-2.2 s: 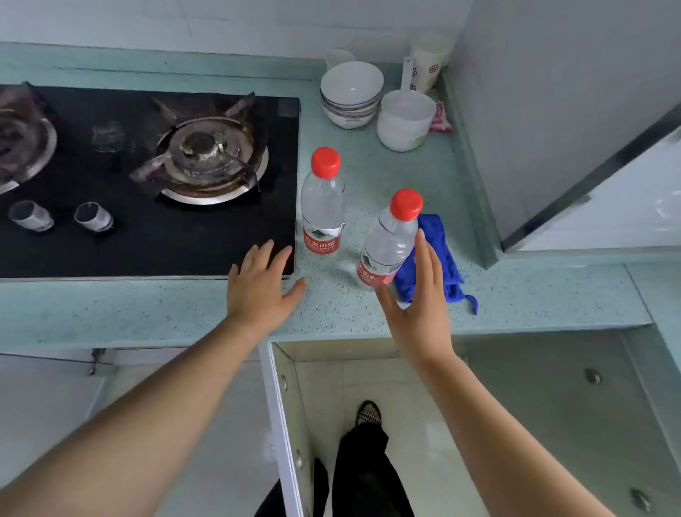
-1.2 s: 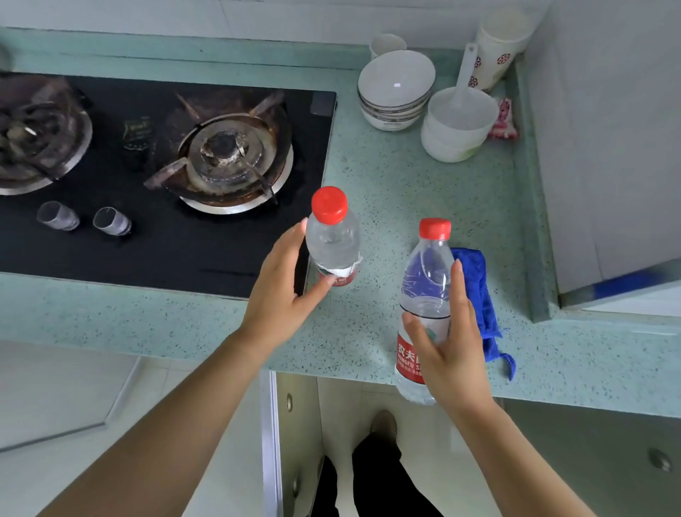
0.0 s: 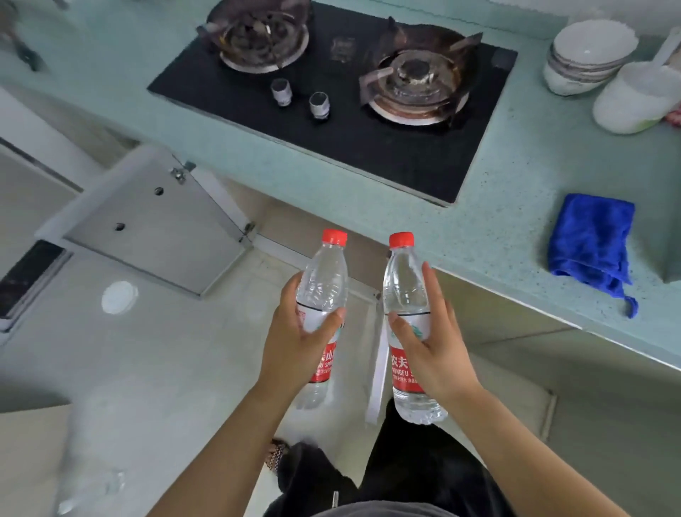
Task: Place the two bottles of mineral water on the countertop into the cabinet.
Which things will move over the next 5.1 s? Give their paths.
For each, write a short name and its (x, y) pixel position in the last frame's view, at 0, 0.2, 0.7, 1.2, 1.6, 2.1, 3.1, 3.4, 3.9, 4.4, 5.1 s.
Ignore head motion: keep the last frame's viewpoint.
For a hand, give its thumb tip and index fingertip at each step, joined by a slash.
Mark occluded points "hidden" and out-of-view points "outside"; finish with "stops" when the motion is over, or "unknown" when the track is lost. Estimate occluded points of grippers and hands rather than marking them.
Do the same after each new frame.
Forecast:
red-capped water bottle: (411, 328) (290, 364) (202, 312) (228, 247) (283, 251) (298, 243) (301, 241) (302, 241) (305, 246) (296, 210) (296, 207)
red-capped water bottle: (320, 318) (195, 354) (121, 304) (188, 240) (247, 238) (267, 238) (285, 201) stops
left hand: (343, 312)/(315, 275) (219, 349)/(197, 307) (143, 302)/(132, 267) (200, 230)/(190, 217) (256, 231)/(249, 227) (274, 236)/(268, 225) (288, 209)/(284, 194) (286, 208)/(283, 195) (284, 234)/(283, 223) stops
right hand: (393, 313)/(428, 259) (273, 345)/(303, 289) (191, 296)/(212, 248) (220, 238)/(231, 210) (275, 245)/(284, 227) (296, 247)/(300, 232) (299, 243)/(306, 230) (299, 243)/(307, 230) (299, 244)/(308, 229) (292, 215)/(300, 202) (297, 233)/(310, 222)

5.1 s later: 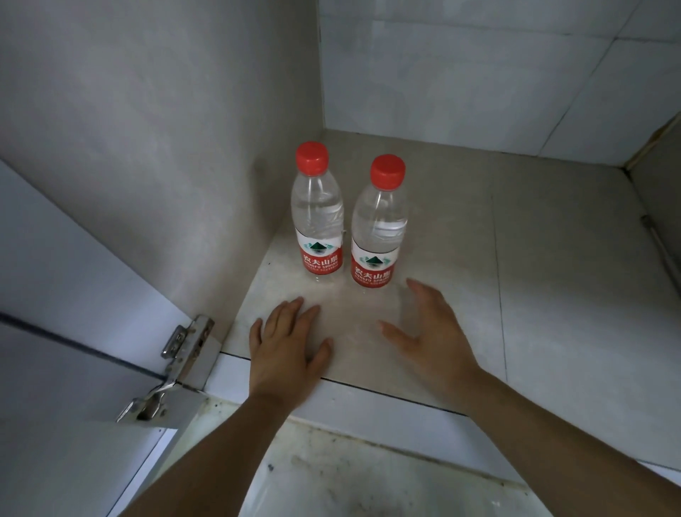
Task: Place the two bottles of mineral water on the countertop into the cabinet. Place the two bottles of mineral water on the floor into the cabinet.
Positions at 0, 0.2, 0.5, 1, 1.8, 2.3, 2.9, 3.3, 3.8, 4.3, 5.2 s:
left hand: (328, 338)/(315, 306) (335, 347)/(317, 309) (344, 430)/(323, 334) unknown
right hand: (378, 323)/(406, 279) (387, 365)/(403, 315) (428, 439)/(431, 339) unknown

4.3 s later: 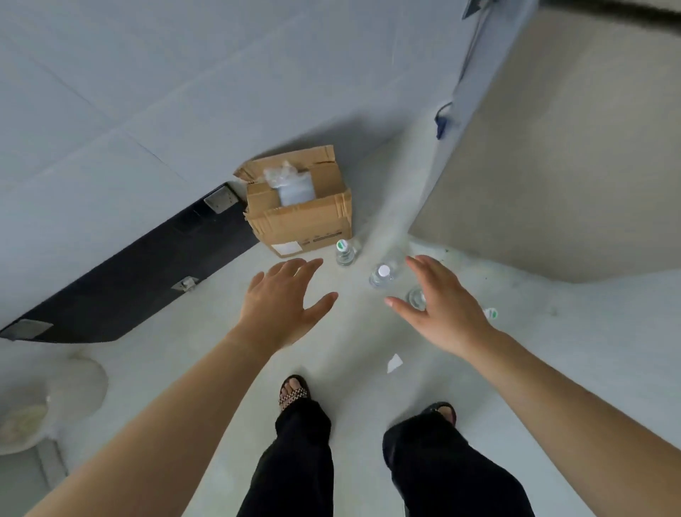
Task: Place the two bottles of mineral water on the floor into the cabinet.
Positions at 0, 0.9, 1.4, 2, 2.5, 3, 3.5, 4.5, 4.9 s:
green-label water bottle: (345, 252) (345, 252) (345, 252) (343, 253) (342, 270) (318, 308) (381, 466) hidden hidden
blue-label water bottle: (382, 276) (379, 274) (373, 287) (373, 304) (377, 307) (374, 329) outside hidden hidden
left hand: (335, 291)/(322, 255) (343, 300)/(341, 280) (342, 300)/(341, 282) (346, 263)/(336, 240) (350, 273)/(340, 253) (332, 305)/(315, 281) (451, 459)/(419, 334) unknown
right hand: (390, 296)/(407, 253) (369, 278)/(390, 262) (363, 288)/(381, 271) (366, 293)/(377, 278) (371, 292)/(385, 278) (363, 304)/(378, 284) outside unknown

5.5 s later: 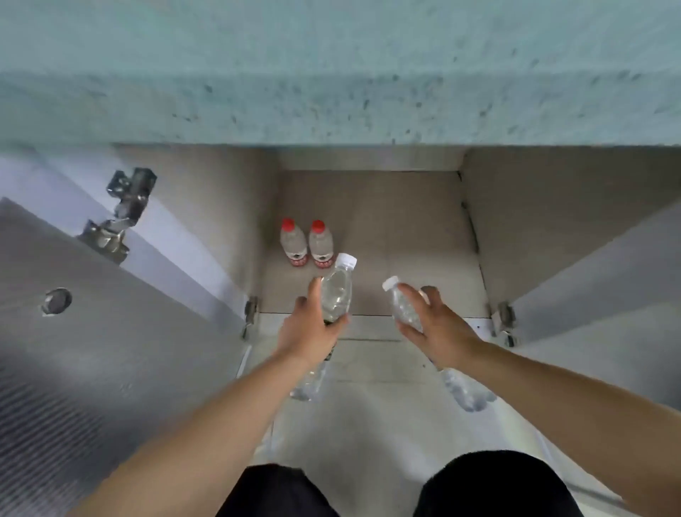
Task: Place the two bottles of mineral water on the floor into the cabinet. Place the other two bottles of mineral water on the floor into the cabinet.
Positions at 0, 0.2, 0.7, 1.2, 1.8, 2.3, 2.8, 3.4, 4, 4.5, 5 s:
green-label water bottle: (327, 320) (338, 318) (343, 303) (364, 251) (364, 258) (363, 257) (363, 257) (363, 257) (363, 257) hidden hidden
blue-label water bottle: (431, 341) (411, 320) (400, 304) (406, 308) (417, 296) (416, 253) (416, 249) (416, 249) (416, 249) hidden hidden
left hand: (349, 309)/(320, 273) (355, 312)/(338, 282) (356, 295)/(342, 272) (375, 256)/(354, 232) (374, 268)/(360, 239) (364, 288)/(348, 264) (372, 315)/(364, 293) (411, 325)/(402, 282) unknown
right hand: (400, 320)/(398, 284) (389, 309)/(387, 281) (390, 299)/(391, 279) (394, 303)/(400, 282) (403, 287)/(415, 262) (407, 262)/(431, 234) (394, 313)/(403, 291) (475, 354)/(497, 320) unknown

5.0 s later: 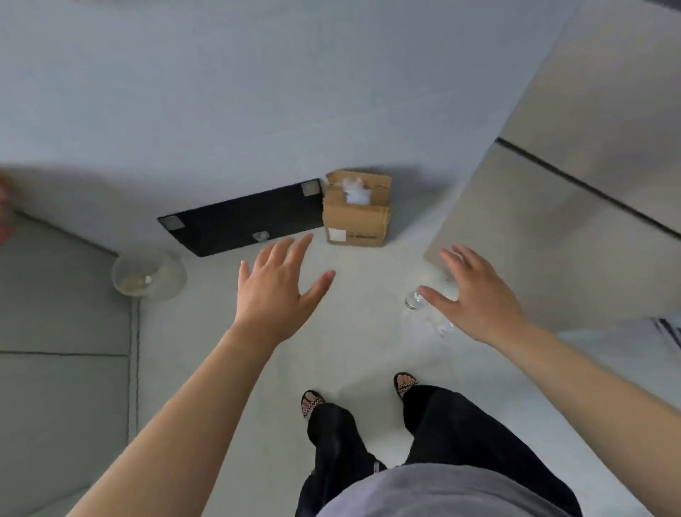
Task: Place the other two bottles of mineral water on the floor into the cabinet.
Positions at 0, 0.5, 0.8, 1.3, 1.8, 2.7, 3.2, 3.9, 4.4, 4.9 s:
green-label water bottle: (415, 300) (415, 300) (415, 300) (415, 300) (415, 300) (418, 299) (421, 309) (506, 354) (625, 485) outside
clear unlabeled water bottle: (445, 325) (445, 325) (445, 325) (445, 325) (455, 322) (438, 337) (444, 339) (559, 427) outside outside
left hand: (330, 268)/(308, 231) (458, 284)/(447, 253) (444, 309)/(439, 292) (426, 334)/(426, 322) (418, 336)/(422, 324) (416, 308)/(412, 292) (427, 312)/(424, 293) (518, 359)/(504, 316) (635, 506)/(672, 448) outside
right hand: (420, 287)/(440, 249) (502, 340)/(529, 314) (469, 336)/(484, 320) (439, 328)/(460, 322) (448, 320)/(471, 318) (437, 329)/(451, 323) (446, 328)/(458, 322) (567, 402)/(601, 394) outside unknown

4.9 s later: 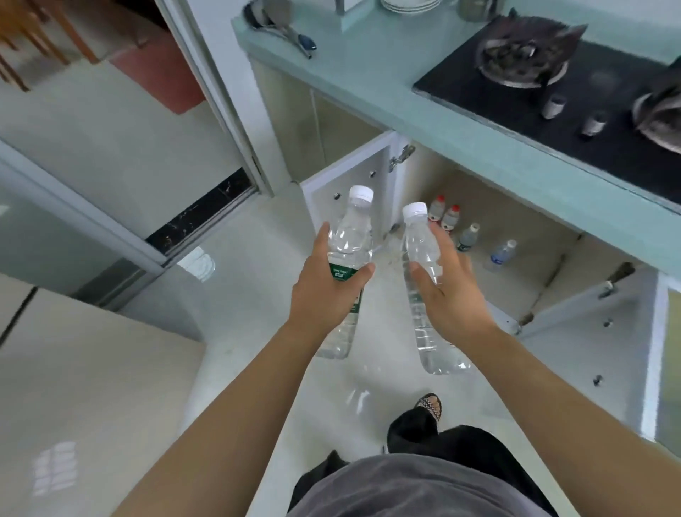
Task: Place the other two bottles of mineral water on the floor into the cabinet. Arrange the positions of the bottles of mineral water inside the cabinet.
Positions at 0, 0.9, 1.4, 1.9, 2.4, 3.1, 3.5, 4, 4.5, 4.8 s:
green-label water bottle: (346, 272) (520, 180) (516, 256) (498, 287) (526, 283) (518, 278) stops
clear unlabeled water bottle: (430, 290) (579, 221) (548, 291) (507, 311) (498, 320) (516, 294) stops
left hand: (374, 262)/(330, 219) (541, 189)/(544, 155) (523, 270)/(541, 246) (501, 296)/(510, 279) (524, 291)/(537, 275) (489, 289)/(498, 275) (477, 292)/(488, 284) (475, 285)/(489, 277) (461, 234)/(468, 224) (444, 209)/(447, 197)
right hand: (414, 257)/(427, 219) (583, 198)/(621, 188) (550, 278)/(582, 277) (506, 305)/(526, 305) (494, 313)/(513, 314) (507, 291)/(532, 290) (511, 290)/(535, 290) (493, 292)/(512, 298) (468, 240)/(485, 228) (467, 228)/(475, 218)

